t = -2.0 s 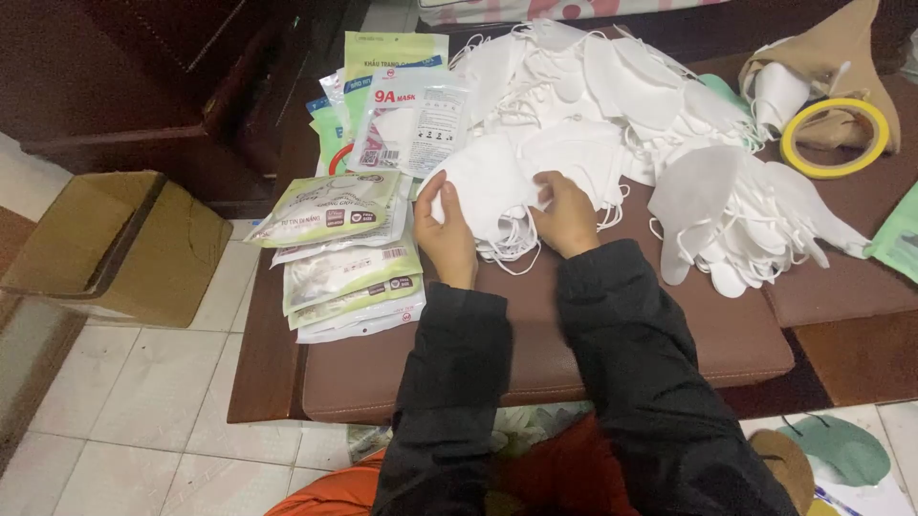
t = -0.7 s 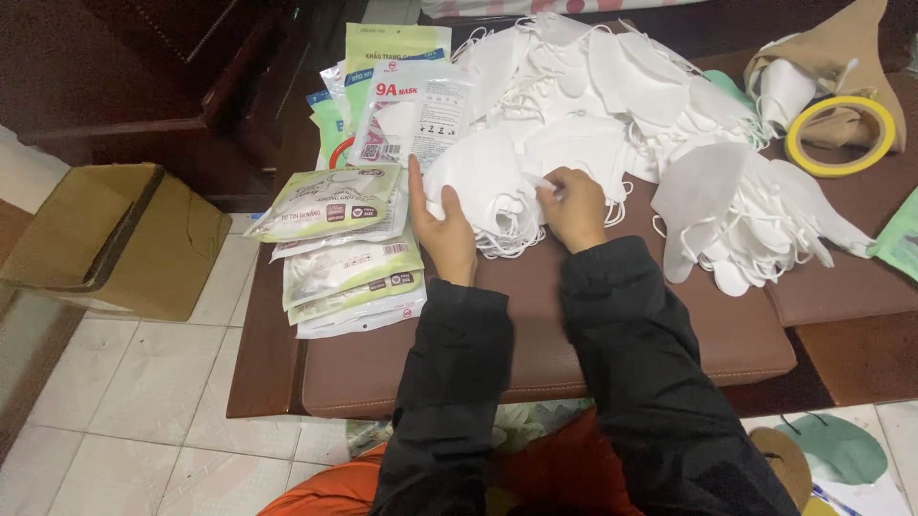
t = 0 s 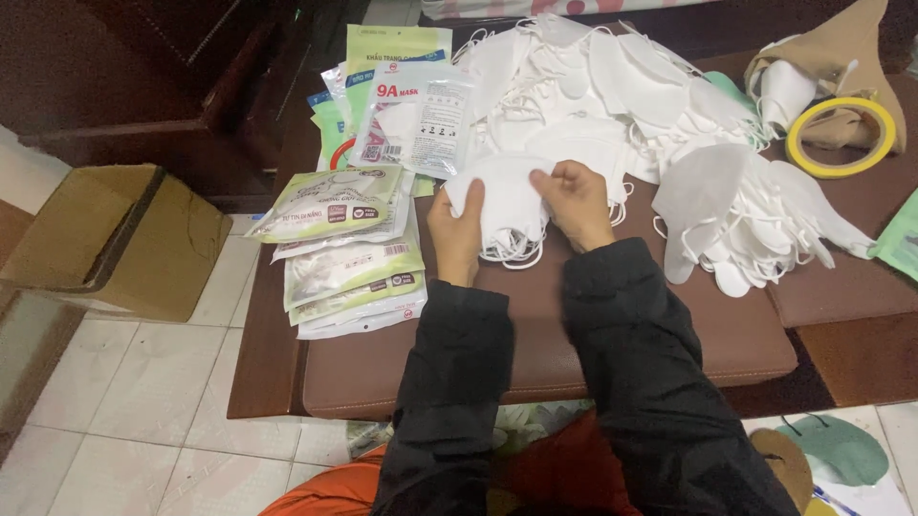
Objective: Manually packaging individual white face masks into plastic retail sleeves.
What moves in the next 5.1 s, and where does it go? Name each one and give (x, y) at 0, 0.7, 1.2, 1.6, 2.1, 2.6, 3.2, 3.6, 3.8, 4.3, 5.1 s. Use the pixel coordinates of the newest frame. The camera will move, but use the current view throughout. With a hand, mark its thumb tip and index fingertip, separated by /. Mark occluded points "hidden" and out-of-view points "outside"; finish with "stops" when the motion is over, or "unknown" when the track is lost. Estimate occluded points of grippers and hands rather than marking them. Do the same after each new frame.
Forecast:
stack of white face masks: (495, 208) (468, 190) (491, 204) (493, 194) (479, 197) (495, 192) (497, 200) (467, 180) (467, 180) (475, 182) (502, 198)
white face mask: (581, 146) (553, 159) (517, 172) (496, 181) hidden hidden hidden hidden hidden hidden hidden
white face mask: hidden hidden hidden (572, 157) (556, 135) (498, 177) hidden hidden hidden hidden hidden
white face mask: hidden hidden hidden hidden hidden (576, 156) (522, 163) (467, 169) hidden hidden hidden
white face mask: hidden hidden hidden hidden hidden hidden hidden (575, 155) (570, 154) (568, 133) (513, 172)
left hand: (480, 182)/(469, 177) (440, 194)/(443, 175) (469, 178)/(466, 175) (472, 191)/(441, 157) (453, 178)/(451, 175) (471, 191)/(439, 159) (462, 175)/(463, 178) (436, 185)/(444, 203) (437, 183)/(442, 207) (444, 183)/(449, 202) (458, 176)/(466, 175)
right hand: (535, 174)/(545, 181) (582, 165)/(593, 161) (565, 165)/(566, 169) (567, 181)/(607, 149) (574, 150)/(591, 166) (572, 179)/(613, 147) (570, 156)/(581, 168) (517, 209)/(536, 179) (535, 191)/(544, 181) (600, 147)/(606, 155) (547, 174)/(549, 187)

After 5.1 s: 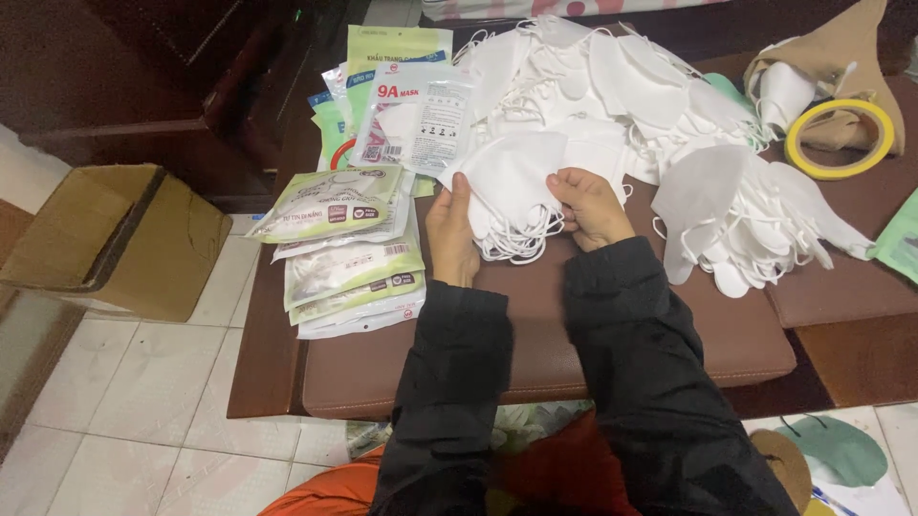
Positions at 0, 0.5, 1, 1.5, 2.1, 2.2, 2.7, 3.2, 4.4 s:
stack of white face masks: (502, 198) (503, 200) (503, 200) (484, 197) (474, 173) (474, 170) (476, 173) (478, 179) (500, 190)
white face mask: hidden hidden (590, 149) (549, 147) (477, 153) hidden hidden hidden hidden
white face mask: hidden hidden hidden hidden (576, 159) (576, 159) (576, 159) (565, 157) (500, 173)
left hand: (459, 176)/(466, 175) (462, 178)/(467, 177) (468, 183)/(467, 181) (451, 184)/(449, 179) (442, 180)/(424, 174) (441, 177)/(424, 171) (443, 181)/(424, 174) (454, 182)/(432, 179) (504, 190)/(432, 159)
right hand: (547, 174)/(549, 187) (548, 181)/(551, 189) (551, 181)/(551, 187) (586, 157)/(584, 163) (517, 210)/(527, 188) (508, 210)/(527, 184) (589, 173)/(612, 151) (584, 169)/(594, 163) (511, 200)/(527, 166)

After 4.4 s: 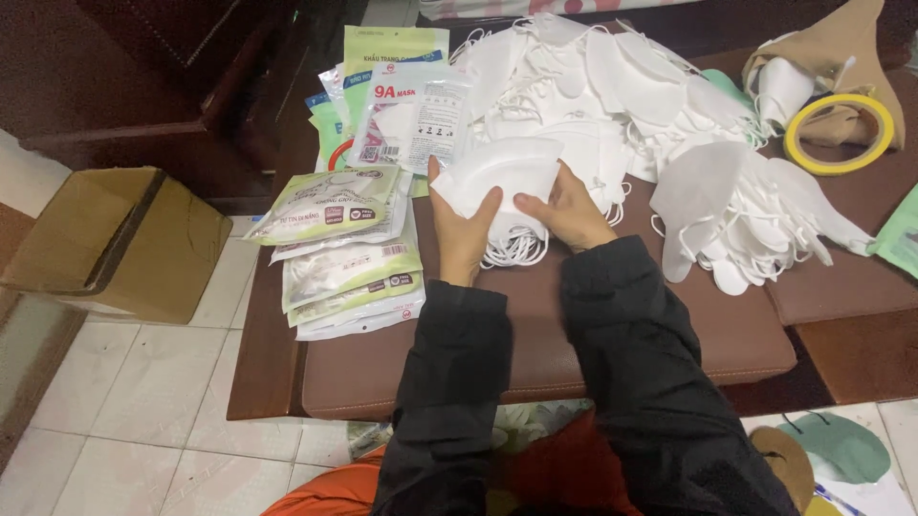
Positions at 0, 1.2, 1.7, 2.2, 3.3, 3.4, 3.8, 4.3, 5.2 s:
stack of white face masks: (499, 189) (507, 192) (509, 197) (507, 206) (507, 209) (495, 199) (496, 197) (499, 199) (502, 202)
left hand: (504, 189)/(430, 158) (467, 183)/(465, 175) (468, 186)/(463, 163) (479, 190)/(460, 159) (498, 200)/(468, 179) (475, 191)/(471, 184) (472, 185)/(483, 184) stops
right hand: (510, 199)/(526, 164) (525, 222)/(528, 204) (511, 234)/(518, 195) (516, 222)/(521, 197) (531, 217)/(536, 174) (569, 177)/(554, 156) (547, 187)/(544, 167) (544, 185)/(560, 145) (552, 182)/(549, 173)

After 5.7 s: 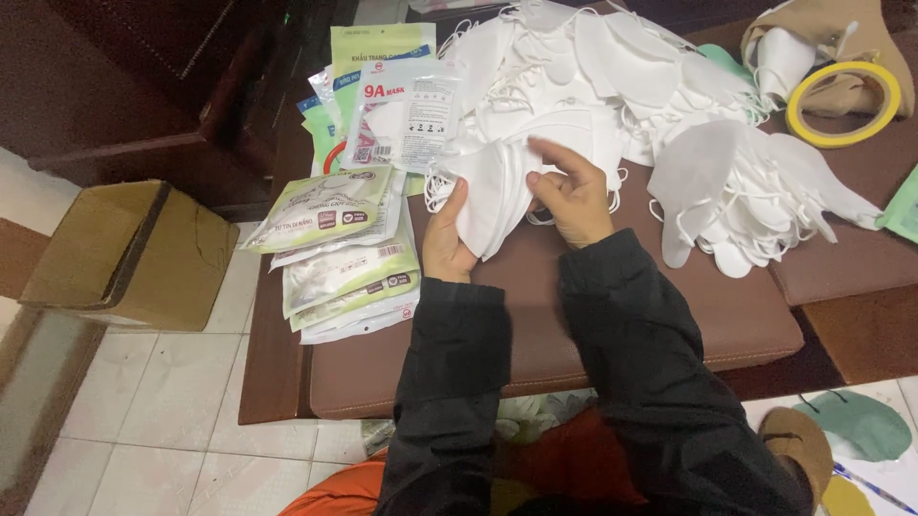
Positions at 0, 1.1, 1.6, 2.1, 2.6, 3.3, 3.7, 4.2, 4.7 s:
stack of white face masks: (488, 193) (486, 195) (487, 195) (486, 195) (489, 194) (490, 192) (493, 191) (524, 216) (542, 228)
left hand: (462, 183)/(468, 178) (465, 182)/(469, 178) (464, 182)/(471, 178) (465, 183)/(472, 179) (466, 183)/(472, 181) (466, 183)/(455, 175) (496, 191)/(448, 167) (519, 221)/(482, 184) (527, 238)/(505, 197)
right hand: (529, 173)/(533, 143) (526, 172)/(527, 157) (521, 177)/(522, 162) (525, 175)/(522, 163) (523, 176)/(526, 149) (511, 183)/(552, 116) (508, 186)/(551, 127) (695, 227)/(696, 210) outside

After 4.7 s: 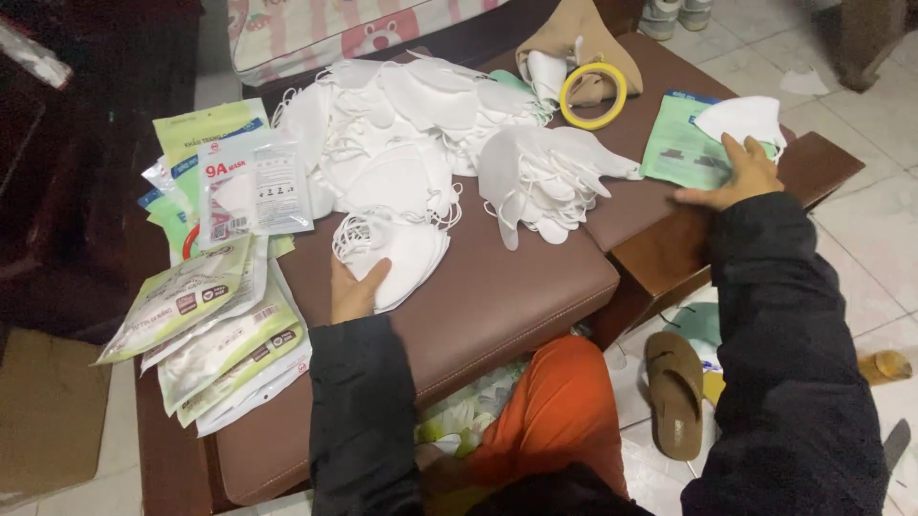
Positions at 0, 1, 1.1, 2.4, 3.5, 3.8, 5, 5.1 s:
stack of white face masks: (396, 255) (390, 256) (390, 257) hidden (442, 271) (487, 253) (463, 285) (445, 293)
green Bao An mask sleeve: (699, 143) (699, 143) (699, 143) (402, 278) (345, 275) (357, 279) (357, 267) (360, 270)
single white face mask: (742, 119) (615, 120) hidden hidden hidden hidden hidden hidden
left hand: (384, 267)/(356, 237) (379, 272)/(352, 246) (379, 272)/(352, 247) (375, 290)/(359, 274) (381, 321)/(370, 288) (429, 311)/(407, 281) (396, 310)/(396, 300) (391, 308)/(393, 301)
right hand: (678, 201)/(724, 135) (634, 152)/(651, 104) (637, 174)/(658, 114) (467, 229)/(456, 224) (436, 275)/(458, 232) (487, 254)/(506, 199) (473, 285)/(481, 262) (451, 291)/(459, 268)

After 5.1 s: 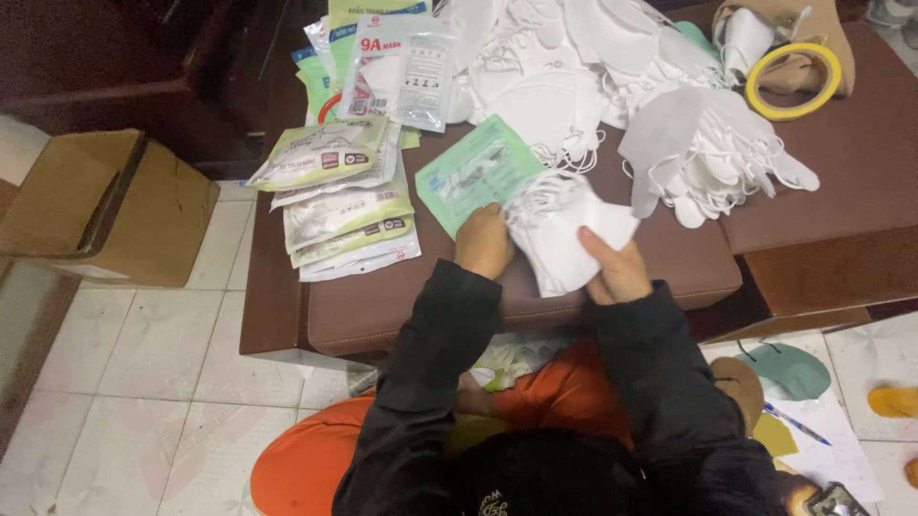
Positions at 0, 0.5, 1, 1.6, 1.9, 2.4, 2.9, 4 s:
green Bao An mask sleeve: (483, 181) (480, 187) (488, 171) (499, 176) (499, 193) (507, 192) (527, 272) (513, 222)
left hand: (503, 227)/(504, 222) (507, 209)/(511, 203) (527, 211)/(533, 200) (547, 217)/(558, 204) (553, 230)/(564, 215) (556, 245)/(548, 231) (526, 235)/(523, 233) (485, 225)/(480, 218)
right hand: (577, 229)/(589, 209) (568, 229)/(585, 205) (544, 221)/(564, 208) (550, 218)/(547, 208) (531, 216)/(548, 203) (516, 221)/(519, 204) (538, 249)/(528, 232) (539, 246)/(545, 222)

